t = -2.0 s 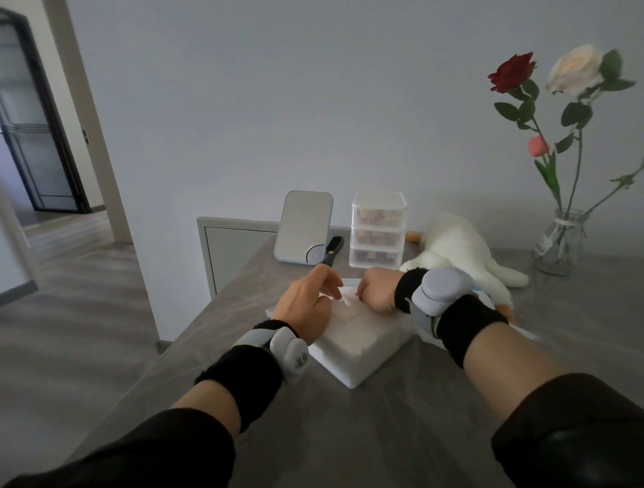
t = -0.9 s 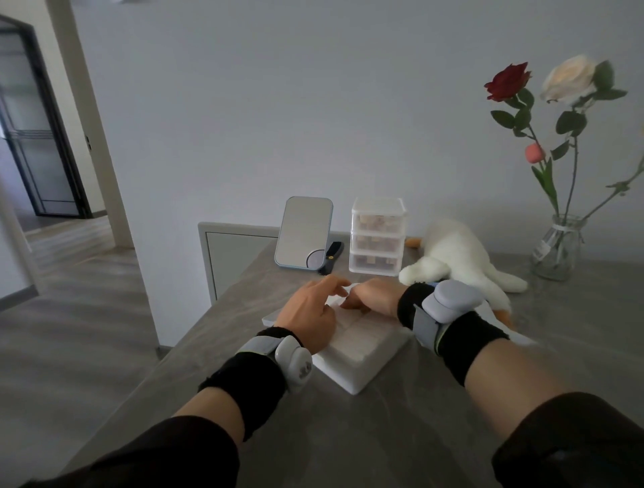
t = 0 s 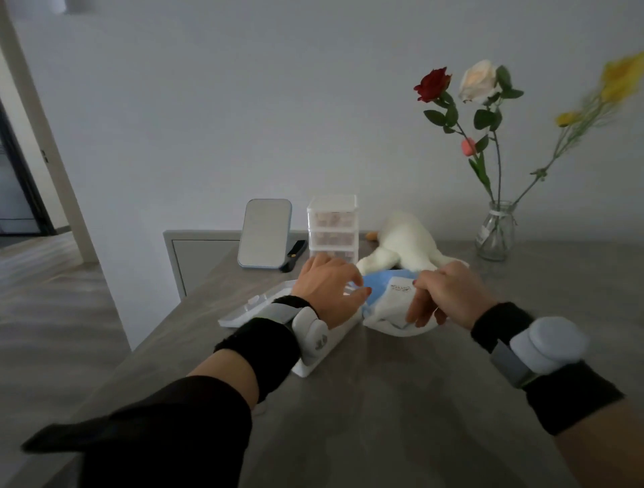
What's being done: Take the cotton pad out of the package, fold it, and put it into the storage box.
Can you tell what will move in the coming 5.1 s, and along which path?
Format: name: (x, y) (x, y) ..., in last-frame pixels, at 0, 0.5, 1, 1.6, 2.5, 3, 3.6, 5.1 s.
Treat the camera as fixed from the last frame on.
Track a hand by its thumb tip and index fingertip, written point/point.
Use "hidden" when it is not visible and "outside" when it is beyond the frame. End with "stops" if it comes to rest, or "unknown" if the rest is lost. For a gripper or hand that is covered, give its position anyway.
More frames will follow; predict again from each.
blue and white cotton pad package: (394, 302) (401, 290) (400, 282) (397, 272) (397, 272) (400, 279) (403, 298) (360, 300)
white square cotton pad: hidden hidden hidden hidden hidden hidden (413, 266) (325, 250)
left hand: (369, 286)/(359, 284) (380, 284)/(377, 284) (385, 284)/(385, 277) (398, 287)/(399, 285) (400, 288)/(401, 287) (384, 294)/(390, 289) (391, 292)/(385, 274) (315, 252)/(326, 244)
right hand: (418, 281)/(415, 317) (422, 298)/(405, 284) (409, 289)/(410, 271) (409, 290)/(400, 280) (406, 297)/(403, 285) (414, 304)/(404, 296) (426, 256)/(422, 255) (341, 236)/(342, 238)

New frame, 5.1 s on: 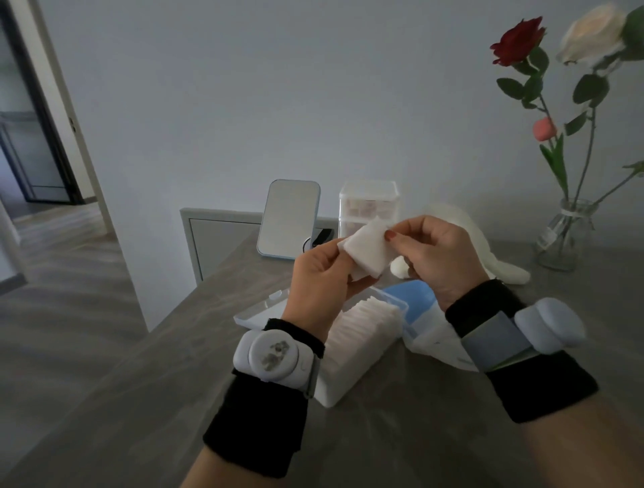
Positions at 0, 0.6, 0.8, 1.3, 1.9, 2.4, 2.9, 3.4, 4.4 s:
white square cotton pad: (368, 249) (358, 251) (352, 251) (357, 254) (346, 264) (345, 268) (340, 261) (342, 253) (346, 280)
left hand: (356, 250)/(370, 241) (329, 235)/(360, 244) (349, 247)/(356, 245) (356, 263)/(357, 248) (315, 229)/(342, 259) (312, 231)/(318, 267) (290, 224)/(328, 256) (339, 241)/(336, 256) (328, 266)/(347, 303)
right hand: (389, 232)/(391, 235) (375, 241)/(383, 237) (373, 242)/(378, 237) (359, 244)/(368, 238) (342, 249)/(347, 250) (383, 231)/(381, 228) (350, 247)/(344, 254) (347, 250)/(351, 259) (344, 286)/(347, 292)

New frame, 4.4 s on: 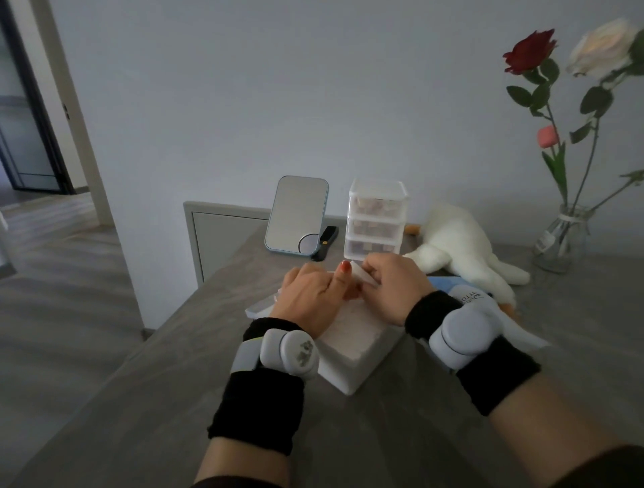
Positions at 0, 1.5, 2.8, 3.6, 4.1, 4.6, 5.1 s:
blue and white cotton pad package: (467, 300) (467, 300) (467, 300) (487, 307) (472, 297) (487, 301) (493, 306)
left hand: (348, 260)/(361, 297) (303, 240)/(330, 276) (390, 253)/(380, 278) (518, 345)/(489, 303) (450, 306)/(451, 296) (480, 319)/(490, 290) (491, 323)/(502, 293)
right hand: (359, 281)/(362, 286) (350, 293)/(348, 299) (460, 243)/(431, 289) (546, 324)/(524, 342) (504, 313)/(498, 307) (491, 317)/(506, 317) (500, 330)/(495, 331)

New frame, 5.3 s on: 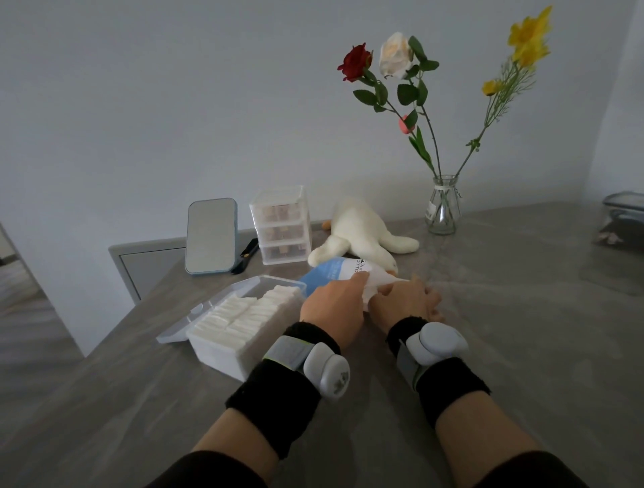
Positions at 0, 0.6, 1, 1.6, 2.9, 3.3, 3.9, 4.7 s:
blue and white cotton pad package: (357, 277) (358, 273) (359, 284) (354, 302) stops
white square cotton pad: hidden hidden (367, 253) (352, 263) (355, 252) (353, 254) (352, 261) (354, 276)
left hand: (354, 292)/(364, 264) (344, 286)/(353, 254) (334, 278)/(342, 263) (348, 248)/(348, 259) (329, 252)/(349, 251) (345, 242)/(356, 251) (339, 238)/(345, 246) (322, 240)/(339, 261)
right hand: (382, 293)/(392, 287) (371, 287)/(369, 283) (380, 254)/(381, 249) (368, 260)/(360, 252) (362, 250)/(374, 266) (349, 257)/(369, 271) (357, 250)/(363, 276) (361, 251)/(362, 268)

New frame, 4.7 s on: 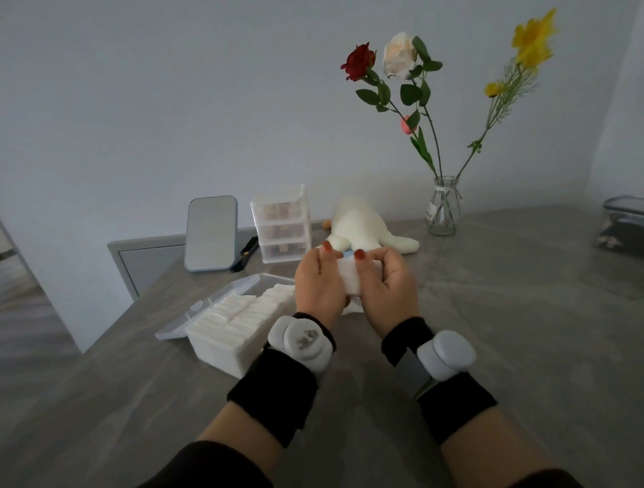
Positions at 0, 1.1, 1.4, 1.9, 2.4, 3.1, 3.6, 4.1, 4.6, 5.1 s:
white square cotton pad: (354, 275) (360, 260) (349, 262) (321, 276) (270, 277) hidden hidden hidden hidden hidden
left hand: (323, 239)/(339, 260) (260, 218)/(277, 239) (157, 282)/(181, 313) (192, 300)/(200, 330) (204, 294)/(198, 329) (205, 296)/(191, 331) stops
right hand: (362, 250)/(362, 267) (363, 253)/(366, 261) (355, 259)/(357, 262) (327, 273)/(329, 282) (274, 270)/(282, 274) (268, 289)/(266, 283) (273, 292)/(273, 295) (268, 278)/(261, 279) (265, 273)/(263, 282) (273, 287)/(276, 288)

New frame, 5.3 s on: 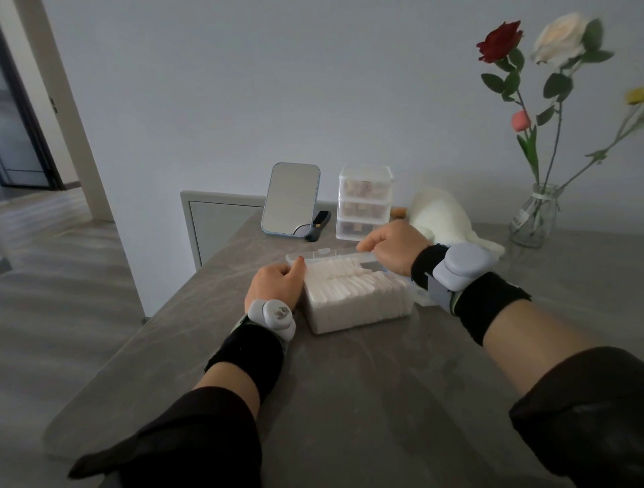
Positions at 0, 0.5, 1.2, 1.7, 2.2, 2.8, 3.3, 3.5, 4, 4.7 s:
clear plastic storage box with hinged lid: (355, 295) (359, 295) (397, 277) stops
blue and white cotton pad package: (419, 293) (419, 293) (465, 278) (475, 259) (468, 252) (469, 254) (461, 255) (463, 256) (471, 255) (468, 282)
white square cotton pad: hidden hidden hidden hidden hidden hidden hidden hidden (467, 271) (462, 211)
left hand: (299, 257)/(287, 288) (297, 256)/(290, 288) (420, 243)/(411, 243) (442, 247)/(437, 250) (455, 260)/(444, 257) (452, 269)/(444, 264) (445, 271)/(439, 267) (441, 263)/(437, 258) (445, 269)/(446, 260) (406, 228)/(421, 241)
right hand: (380, 250)/(358, 256) (430, 255)/(393, 245) (483, 307)/(458, 292) (476, 277)/(473, 264) (444, 287)/(444, 286) (449, 289)/(447, 285) (449, 294)/(445, 281) (462, 293)/(453, 276) (488, 284)/(466, 276) (497, 249)/(482, 219)

